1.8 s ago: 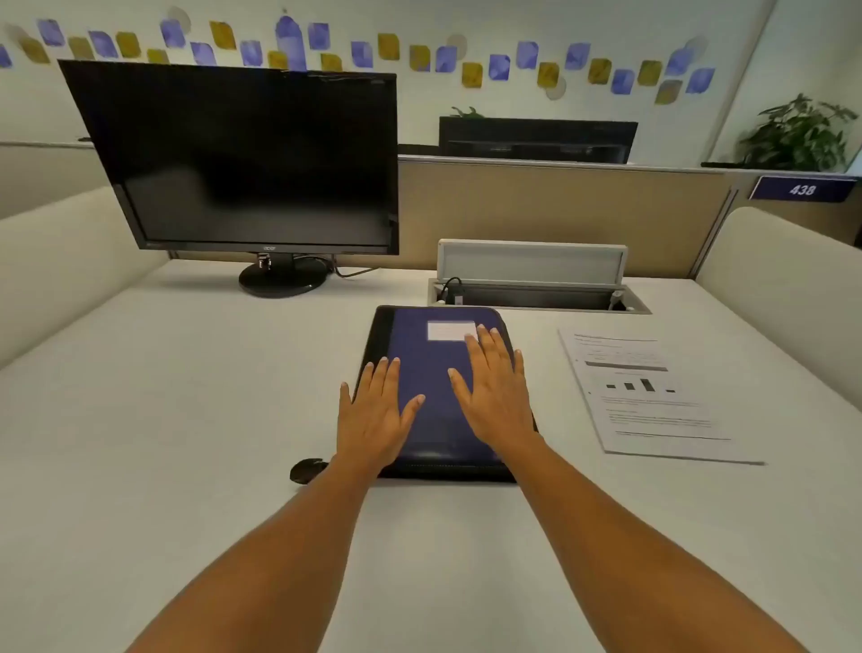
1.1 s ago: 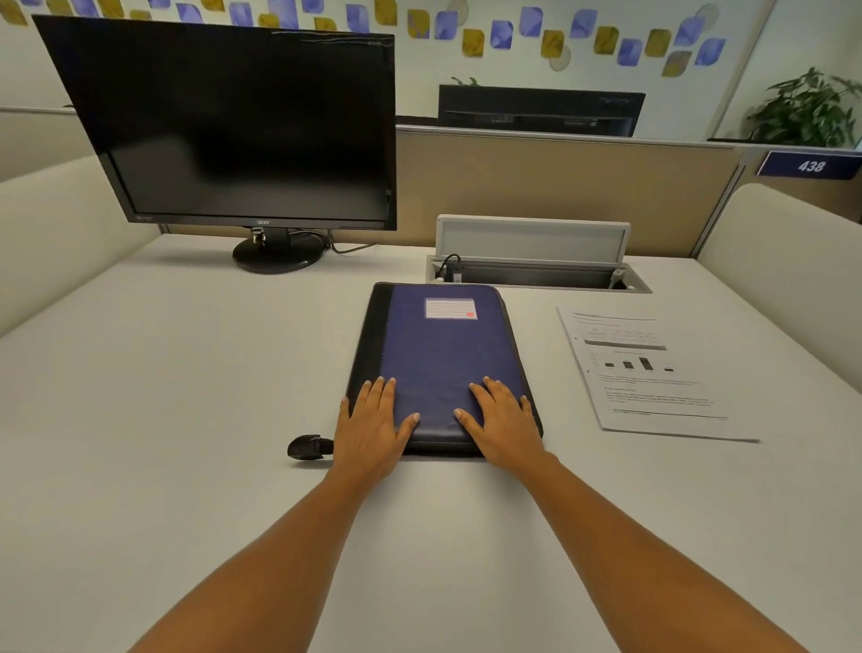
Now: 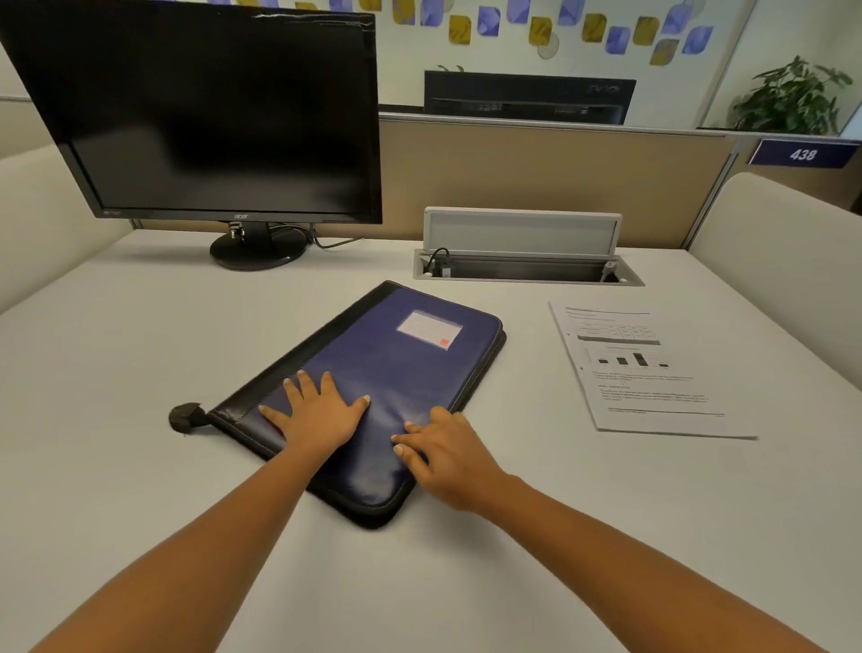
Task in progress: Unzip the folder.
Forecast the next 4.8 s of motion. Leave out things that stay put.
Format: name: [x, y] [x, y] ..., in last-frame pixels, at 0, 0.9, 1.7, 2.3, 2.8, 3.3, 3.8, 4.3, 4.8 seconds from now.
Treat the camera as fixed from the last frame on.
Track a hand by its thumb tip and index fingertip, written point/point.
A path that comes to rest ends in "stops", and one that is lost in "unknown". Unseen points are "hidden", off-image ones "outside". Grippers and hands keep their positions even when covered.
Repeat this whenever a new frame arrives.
blue zippered folder: [377, 388] [359, 395] [334, 404] [334, 400] [336, 398] [340, 397] [345, 396] [346, 395] [340, 402]
left hand: [367, 392]/[323, 368] [364, 390]/[319, 356] [377, 370]/[356, 347] [403, 370]/[385, 341] [404, 371]/[386, 342] [408, 371]/[387, 341] [412, 372]/[393, 344] [484, 352]/[448, 352] [480, 357]/[476, 357]
right hand: [400, 441]/[392, 442] [474, 358]/[488, 340] [489, 389]/[488, 394] [467, 339]/[469, 329] [459, 321]/[458, 320] [476, 329]/[470, 337] [487, 336]/[480, 337] stops

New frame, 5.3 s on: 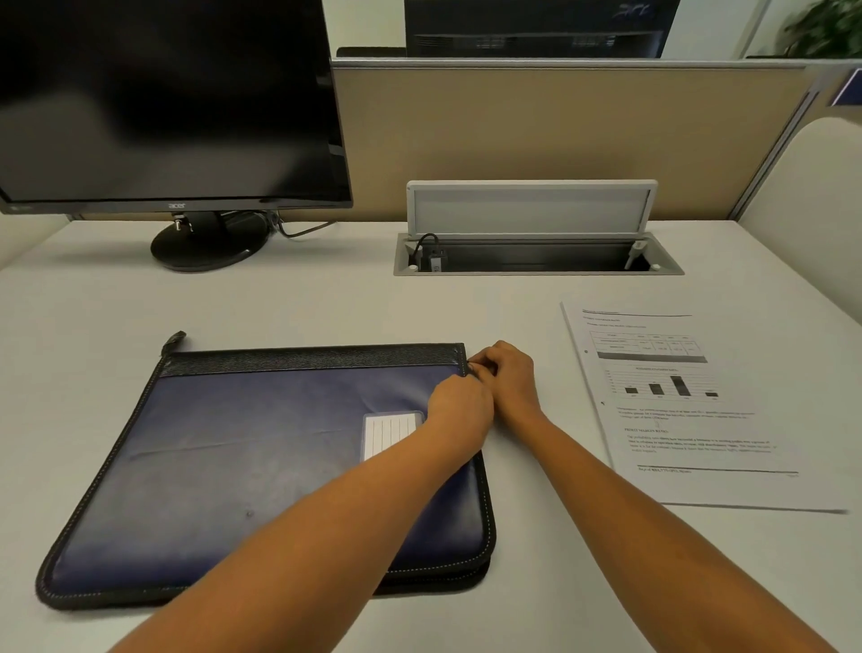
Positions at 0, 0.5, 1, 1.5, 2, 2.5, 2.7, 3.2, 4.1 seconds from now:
left hand: [467, 396]/[468, 384] [468, 396]/[464, 389] [468, 396]/[465, 388] [454, 393]/[458, 389] [457, 394]/[459, 389] [482, 447]/[452, 420] [492, 540]/[454, 429] [495, 582]/[454, 447] [467, 557]/[450, 472]
right hand: [477, 365]/[471, 365] [478, 360]/[475, 362] [478, 374]/[474, 374] [485, 411]/[481, 409] [483, 435]/[478, 433] [479, 435]/[478, 434] [478, 433]/[479, 434] [481, 434]/[478, 428] [480, 398]/[477, 396]

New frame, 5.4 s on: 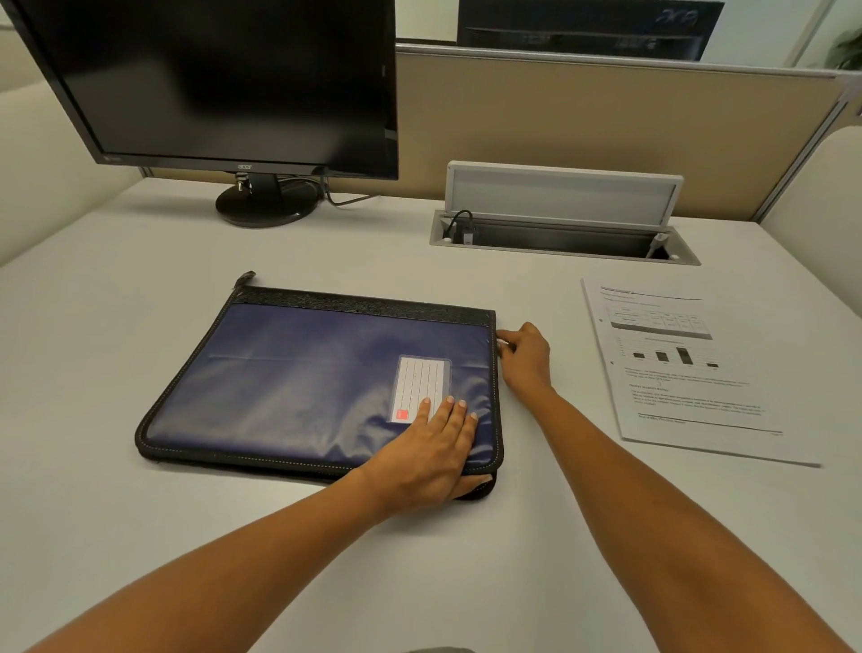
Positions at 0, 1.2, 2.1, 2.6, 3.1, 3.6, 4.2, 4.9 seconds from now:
blue zippered folder: [339, 384] [340, 384] [330, 381] [328, 376] [327, 382] [319, 366] [312, 361] [335, 363]
left hand: [484, 471]/[475, 407] [496, 378]/[463, 385] [490, 363]/[483, 359] [478, 361]/[484, 352] [481, 366]/[475, 365] [464, 347]/[462, 340] [469, 333]/[450, 344] [470, 406]/[461, 351]
right hand: [504, 339]/[501, 333] [500, 347]/[499, 345] [500, 342]/[494, 342] [499, 338]/[492, 331] [506, 328]/[498, 327] [490, 363]/[484, 359] [480, 396]/[473, 392] [520, 382]/[515, 379]

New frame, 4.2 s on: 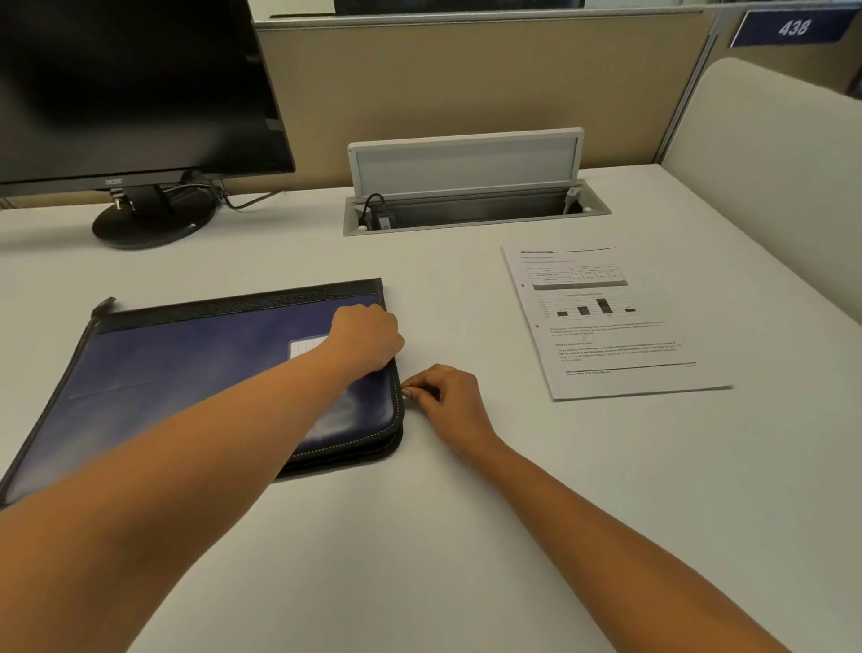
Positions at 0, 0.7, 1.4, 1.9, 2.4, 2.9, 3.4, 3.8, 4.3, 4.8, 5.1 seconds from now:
blue zippered folder: [218, 388] [245, 384] [255, 377] [261, 372] [301, 373] [308, 371] [305, 370] [322, 368] [358, 354] [360, 345] [360, 339]
left hand: [389, 323]/[373, 339] [400, 400]/[384, 344] [412, 381]/[391, 336] [422, 376]/[392, 342] [375, 417]/[355, 349] [381, 410]/[355, 353] [389, 400]/[355, 348] [370, 440]/[367, 372] [401, 485]/[401, 392] [428, 440]/[417, 373] [450, 414]/[425, 355]
right hand: [410, 387]/[403, 384] [449, 363]/[444, 362] [430, 396]/[430, 386] [401, 404]/[401, 401] [448, 353]/[450, 351] [445, 365]/[444, 362] [385, 412]/[388, 408] [417, 389]/[419, 390] [471, 354]/[471, 353] [481, 390]/[478, 388] [487, 413]/[485, 410]

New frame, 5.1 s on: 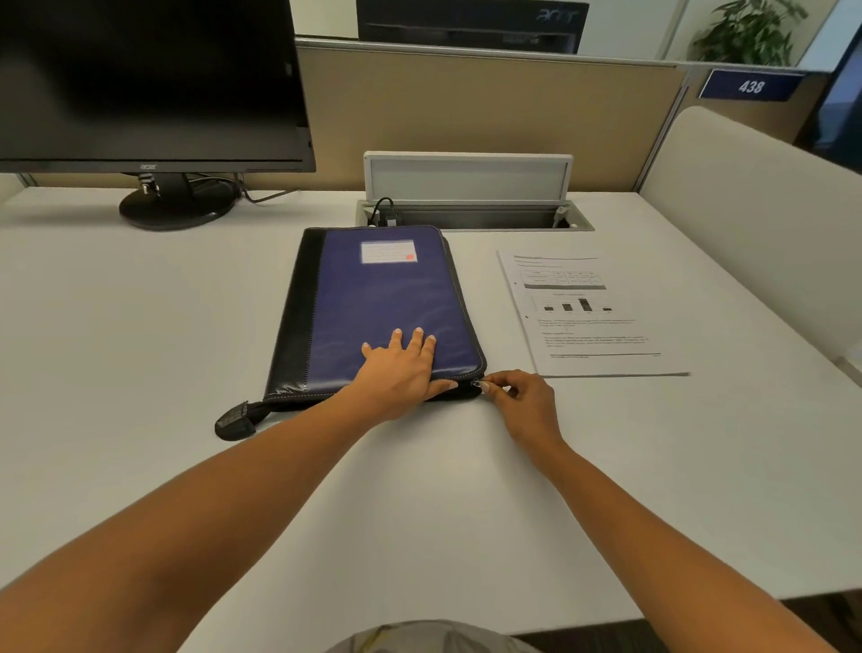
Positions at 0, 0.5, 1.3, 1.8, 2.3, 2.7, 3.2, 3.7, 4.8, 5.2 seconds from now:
left hand: [451, 380]/[430, 332] [457, 378]/[433, 331] [457, 380]/[439, 402] [444, 387]/[437, 409] [432, 388]/[427, 404] [387, 393]/[381, 413] [303, 413]/[301, 442] [308, 411]/[297, 434] [315, 397]/[298, 391] [322, 392]/[305, 385]
right hand: [482, 382]/[480, 380] [455, 395]/[458, 390] [453, 410]/[449, 399] [465, 352]/[486, 352] [470, 354]/[490, 353] [472, 355]/[494, 356] [472, 355]/[497, 358] [471, 357]/[483, 360] [319, 412]/[344, 417] [328, 411]/[353, 414]

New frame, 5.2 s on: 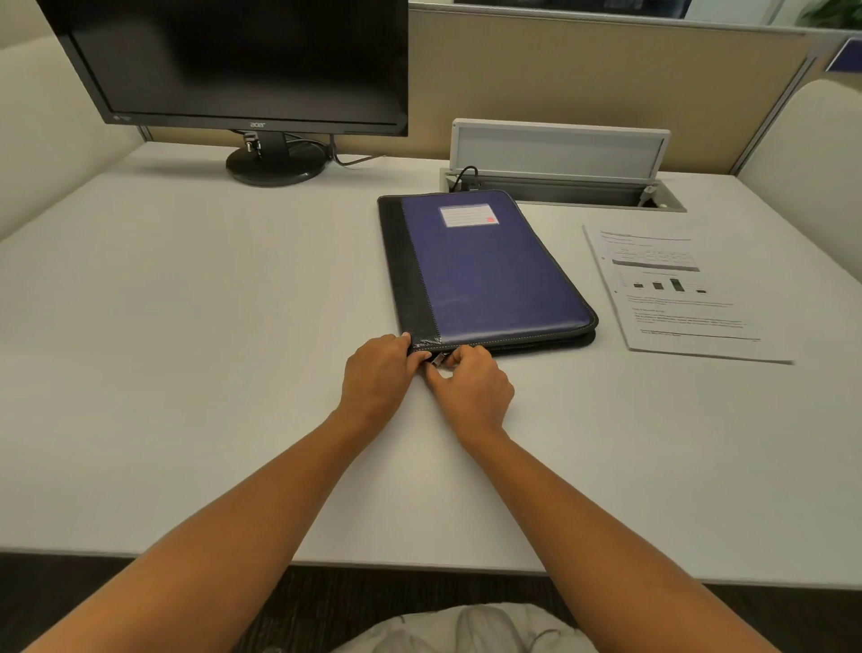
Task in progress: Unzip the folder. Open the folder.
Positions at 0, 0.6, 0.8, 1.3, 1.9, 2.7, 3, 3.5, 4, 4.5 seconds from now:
blue zippered folder: [474, 269] [474, 270] [474, 269] [472, 270] [476, 271] [482, 269] [482, 267] [483, 270] [483, 244] [389, 256]
left hand: [423, 341]/[403, 333] [414, 378]/[398, 361] [412, 382]/[397, 366] [415, 371]/[399, 362] [396, 341]/[404, 342] [403, 325]/[400, 322] [472, 349]/[436, 299] [470, 346]/[437, 310] [451, 283]/[434, 253] [304, 264]/[319, 276]
right hand: [427, 358]/[447, 365] [466, 352]/[467, 368] [475, 353]/[475, 381] [431, 364]/[435, 375] [396, 370]/[404, 379] [538, 329]/[543, 340] [559, 318]/[580, 308] [582, 311]/[595, 312] [583, 209]/[576, 216] [499, 330]/[511, 295]

